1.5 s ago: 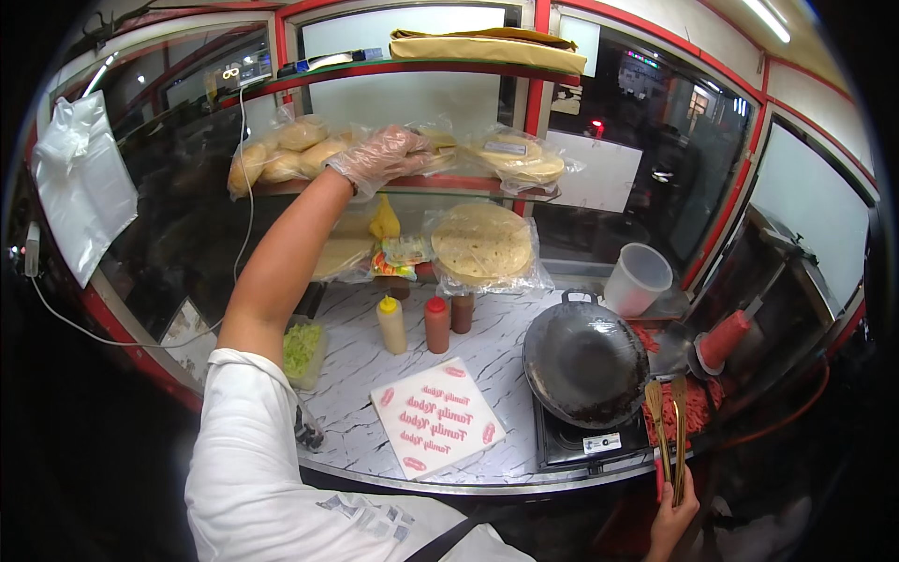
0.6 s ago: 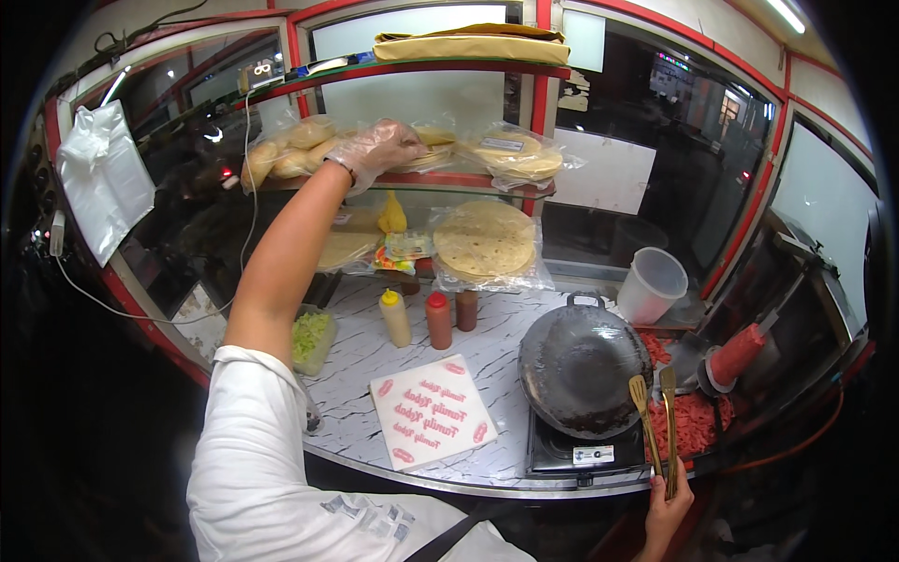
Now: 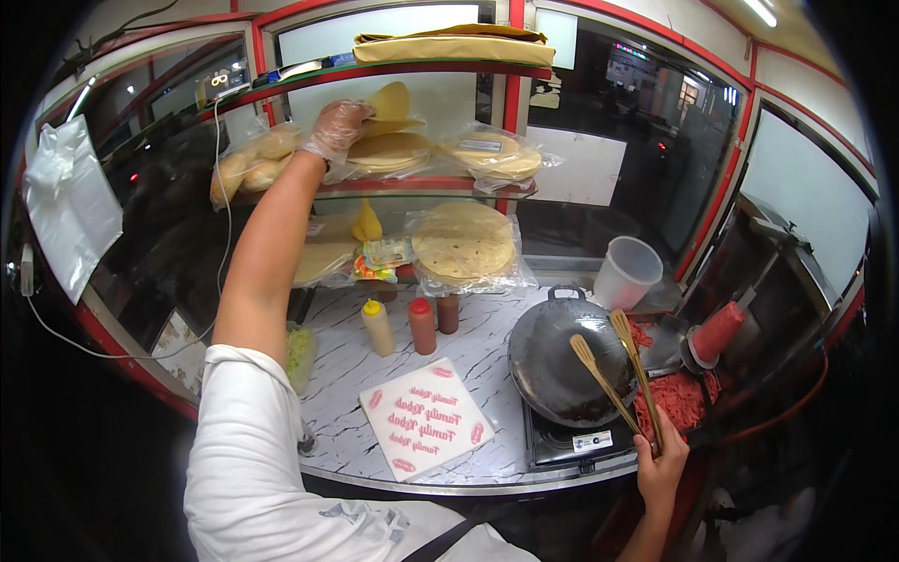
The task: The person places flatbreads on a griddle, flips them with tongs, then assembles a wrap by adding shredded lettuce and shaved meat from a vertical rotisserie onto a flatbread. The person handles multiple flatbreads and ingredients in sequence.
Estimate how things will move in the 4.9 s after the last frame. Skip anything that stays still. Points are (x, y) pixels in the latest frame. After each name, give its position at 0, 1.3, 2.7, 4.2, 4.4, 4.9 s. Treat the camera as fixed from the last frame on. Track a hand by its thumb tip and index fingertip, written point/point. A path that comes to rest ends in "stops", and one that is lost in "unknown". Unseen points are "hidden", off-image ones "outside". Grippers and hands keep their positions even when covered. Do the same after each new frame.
brass-colored tongs: (624, 379) (621, 372) (633, 390) (526, 415) (522, 429) (558, 447)
small round flatbread: (385, 128) (466, 357) (608, 358) (610, 366) stops
small round flatbread: (388, 104) (518, 325) (588, 301) (548, 366) stops
left hand: (364, 118)/(370, 110) (490, 344)/(500, 328) (572, 312)/(579, 307) (369, 156)/(382, 142) (379, 159)/(396, 144) (369, 108)/(371, 98)
right hand: (639, 440)/(658, 408) (637, 403)/(646, 381) (650, 424)/(655, 403) (550, 469)/(566, 440) (538, 488)/(557, 459) (562, 503)/(584, 480)

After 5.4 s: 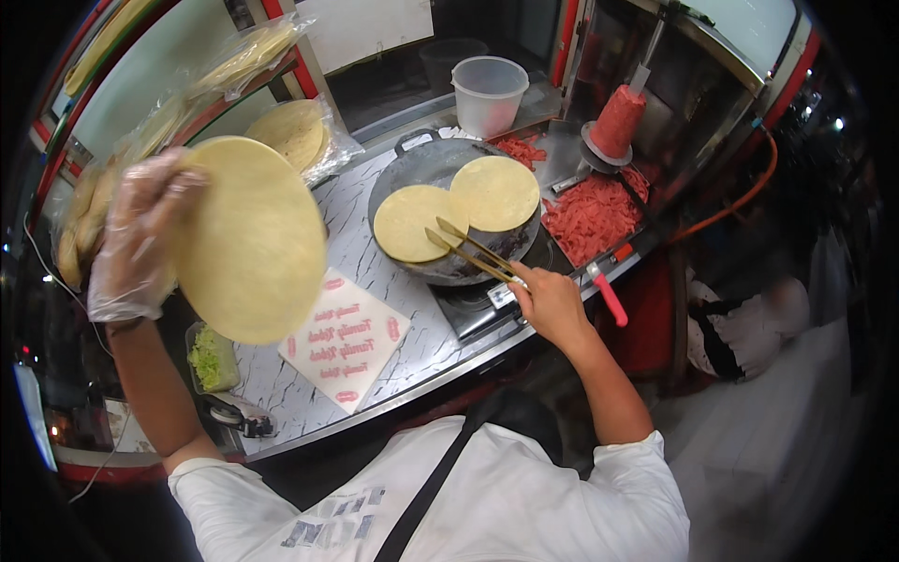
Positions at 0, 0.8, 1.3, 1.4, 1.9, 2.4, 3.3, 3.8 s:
brass-colored tongs: (475, 253) (522, 224) (459, 254) (469, 249) (499, 240) (531, 236) (393, 324) (397, 322)
small round flatbread: (249, 239) (425, 167) stops
left hand: (185, 181)/(182, 161) (433, 174)/(431, 160) (406, 162)/(411, 146) (383, 173)/(384, 156) (315, 325)/(312, 314) (339, 345)/(335, 335) (216, 343)/(218, 337) (194, 345)/(195, 333)
right hand: (512, 286)/(515, 264) (573, 249)/(575, 227) (513, 278)/(512, 252) (528, 273)/(526, 250) (548, 271)/(549, 243) (576, 262)/(575, 239) (411, 352)/(402, 327) (412, 353)/(404, 325)

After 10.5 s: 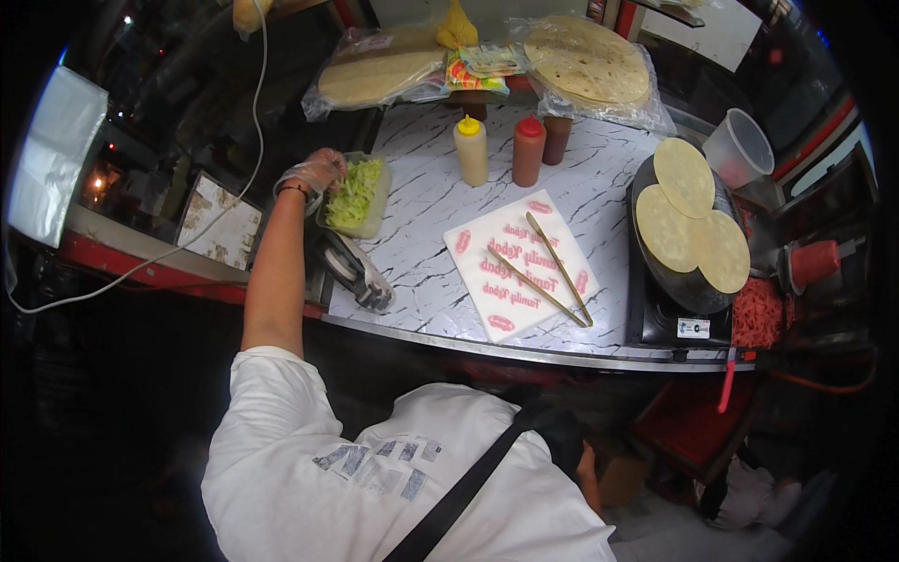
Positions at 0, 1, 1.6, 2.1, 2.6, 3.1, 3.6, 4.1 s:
left hand: (336, 176)/(342, 174) (343, 170)/(336, 170) (349, 169)/(348, 167) (351, 172)/(352, 165) (347, 166)/(351, 173) (359, 190)/(351, 186) (348, 180)/(343, 183) (353, 166)/(352, 168)

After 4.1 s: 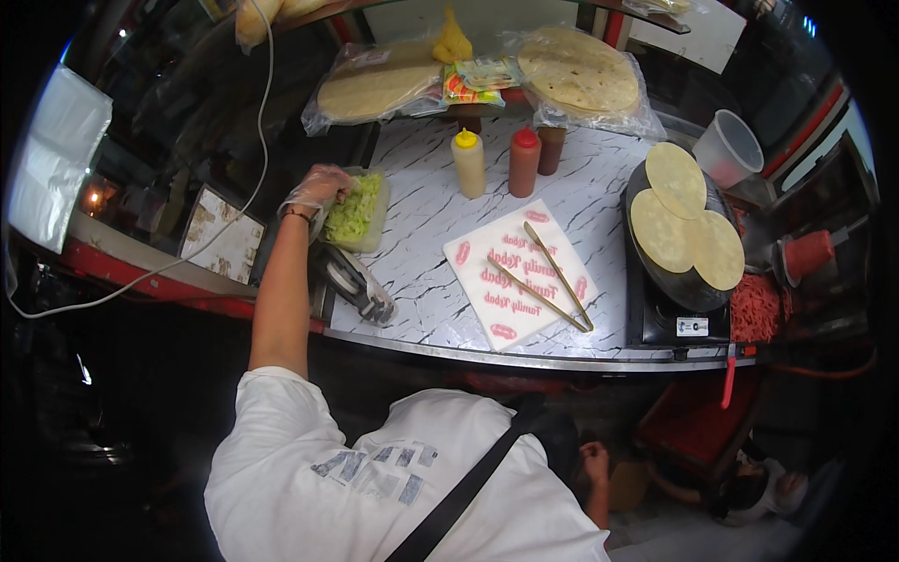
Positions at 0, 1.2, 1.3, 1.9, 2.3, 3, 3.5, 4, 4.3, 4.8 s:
brass-colored tongs: (545, 281) (545, 281) (545, 281) (545, 281) (545, 281) (545, 281) (542, 280) (574, 284) (739, 303) (753, 250)
small round flatbread: (716, 250) (716, 250) (716, 250) (716, 250) (716, 250) (716, 250) (716, 250) (716, 250) (716, 250) (733, 241)
left hand: (351, 180)/(350, 182) (352, 185)/(351, 181) (348, 185)/(344, 182) (331, 174)/(327, 169) (324, 172)/(326, 150) (347, 204)/(355, 183) (351, 188)/(362, 171) (337, 174)/(332, 172) (352, 195)/(360, 175) (477, 258)/(483, 242)
right hand: (581, 446)/(583, 445) (537, 266)/(536, 255) (546, 273)/(546, 261) (665, 394)/(669, 386) (605, 454)/(606, 455) (598, 401)/(596, 379) (564, 330)/(581, 300) (603, 337)/(615, 313) (741, 363)/(758, 335) (771, 302)/(772, 281)

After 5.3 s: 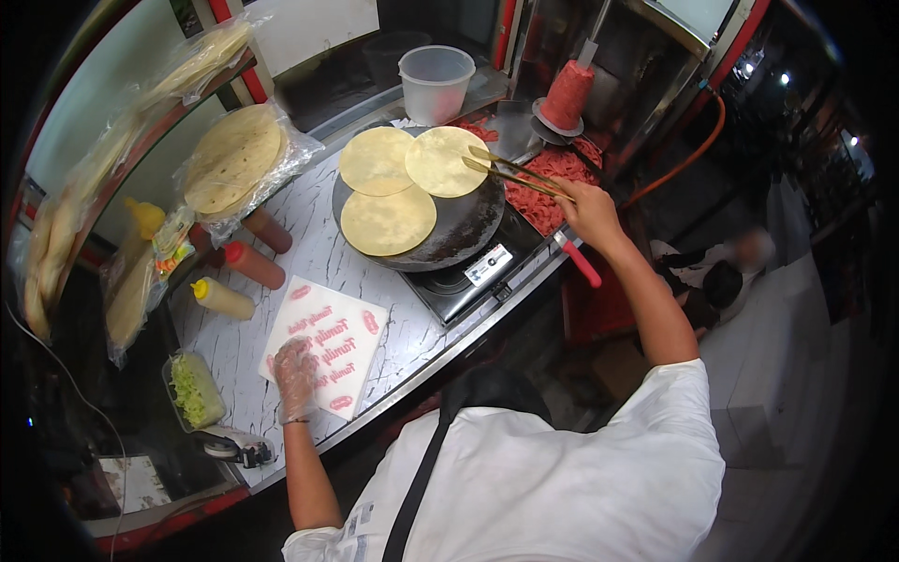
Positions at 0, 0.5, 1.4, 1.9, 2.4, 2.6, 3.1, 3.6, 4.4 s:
brass-colored tongs: (515, 171) (526, 211) (455, 152) (474, 223) (517, 170) (482, 134) (462, 119) (514, 153) (427, 137)
small round flatbread: (448, 162) (463, 178) stops
small round flatbread: (388, 219) (388, 219) (379, 182) (395, 222) (406, 225) stops
small round flatbread: (378, 160) (378, 160) (378, 160) (378, 160) (378, 160) (378, 160) (399, 157) (394, 163) (394, 163)
right hand: (557, 199)/(552, 180) (590, 225)/(573, 206) (527, 163)/(515, 143) (524, 243)/(515, 224) (567, 185)/(554, 168) (521, 131)/(515, 131) (504, 123)/(496, 116) (560, 165)/(552, 152) (471, 145)/(458, 130)

